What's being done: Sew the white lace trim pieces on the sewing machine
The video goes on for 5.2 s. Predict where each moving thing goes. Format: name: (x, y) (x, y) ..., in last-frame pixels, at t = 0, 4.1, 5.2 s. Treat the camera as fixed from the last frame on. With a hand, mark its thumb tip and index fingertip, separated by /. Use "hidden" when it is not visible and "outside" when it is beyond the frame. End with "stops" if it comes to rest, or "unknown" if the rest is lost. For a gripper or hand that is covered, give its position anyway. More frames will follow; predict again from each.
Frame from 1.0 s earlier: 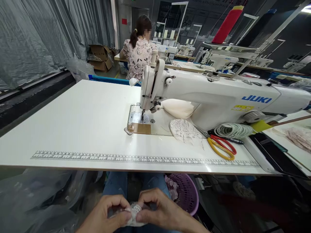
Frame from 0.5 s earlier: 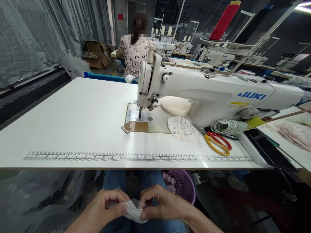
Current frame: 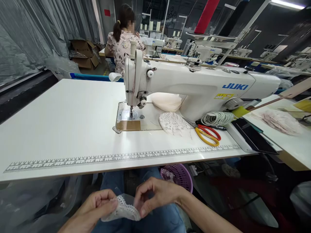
white lace trim piece: (122, 210) (123, 109) (114, 110)
left hand: (120, 198)/(115, 211) (129, 122)/(135, 122) (129, 116)/(135, 119)
right hand: (142, 221)/(134, 213) (155, 122)/(155, 120) (138, 115)/(137, 115)

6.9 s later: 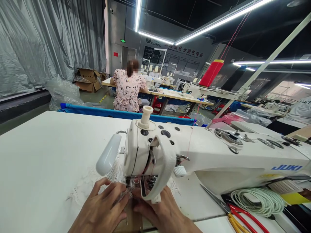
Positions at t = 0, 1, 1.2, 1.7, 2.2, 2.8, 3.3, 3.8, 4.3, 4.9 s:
left hand: (126, 199)/(129, 200) (128, 201)/(132, 193) (126, 201)/(130, 196) (127, 203)/(132, 195) (125, 203)/(132, 198) (127, 201)/(130, 198) (129, 203)/(130, 198) (128, 201)/(131, 199) (129, 205)/(130, 197) (122, 190)/(125, 185)
right hand: (135, 205)/(135, 192) (136, 210)/(134, 198) (139, 203)/(138, 200) (136, 203)/(139, 201) (138, 201)/(137, 196) (137, 203)/(135, 194) (136, 201)/(136, 193) (132, 218)/(133, 207) (129, 217)/(131, 204) (138, 212)/(140, 198)

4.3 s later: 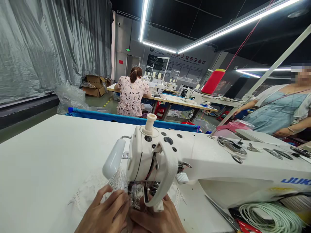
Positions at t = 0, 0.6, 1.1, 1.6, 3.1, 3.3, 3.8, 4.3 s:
white lace trim piece: (99, 186) (98, 182) outside hidden hidden hidden hidden hidden
white lace trim piece: (176, 193) (176, 193) (176, 193) (161, 207) (168, 200) (168, 201) (169, 200) (171, 198)
left hand: (130, 213)/(131, 204) (123, 196)/(127, 192) outside (111, 224)/(130, 220) (124, 213)/(132, 211) (125, 215)/(133, 211) (128, 217)/(137, 210) (125, 205)/(133, 199)
right hand: (130, 226)/(132, 212) (139, 220)/(141, 206) outside/(137, 230) (152, 208)/(148, 206) (138, 227)/outside outside outside/(137, 224) outside/(132, 196)

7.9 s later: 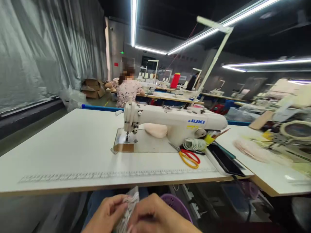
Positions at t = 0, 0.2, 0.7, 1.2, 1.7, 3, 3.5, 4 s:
white lace trim piece: (128, 208) outside outside outside outside outside outside outside
left hand: (131, 213)/(138, 213) (125, 225)/(136, 227) outside outside outside outside outside outside
right hand: (127, 228)/(127, 229) (121, 228)/(125, 226) outside/(111, 229) outside outside outside (142, 215)/(125, 203) outside

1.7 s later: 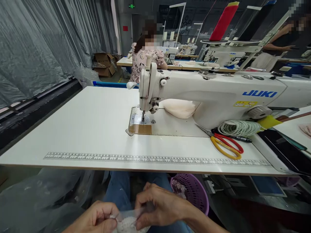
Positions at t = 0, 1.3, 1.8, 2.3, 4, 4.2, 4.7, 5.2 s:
white lace trim piece: (129, 223) (129, 229) (133, 219) (122, 221) (122, 224) (120, 227) (121, 226) (120, 222)
left hand: (117, 219)/(119, 229) outside outside (114, 231)/outside unknown
right hand: outside/(139, 221) outside/(137, 228) (169, 210)/(147, 187) (138, 219)/(141, 217) (138, 224)/(133, 223) outside/(131, 226) (127, 226)/(129, 224) outside/(126, 222)

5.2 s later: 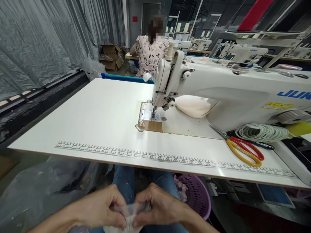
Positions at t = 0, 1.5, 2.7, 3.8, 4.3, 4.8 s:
white lace trim piece: (129, 219) (128, 220) (134, 226) (133, 231) (134, 228) (132, 228)
left hand: (125, 227)/(126, 230) outside/(123, 226) outside outside outside (127, 229)/outside
right hand: outside/(135, 219) (139, 226)/(138, 220) (142, 226)/(137, 224) (139, 231)/(134, 229) (138, 226)/(134, 227) (139, 227)/(137, 229)

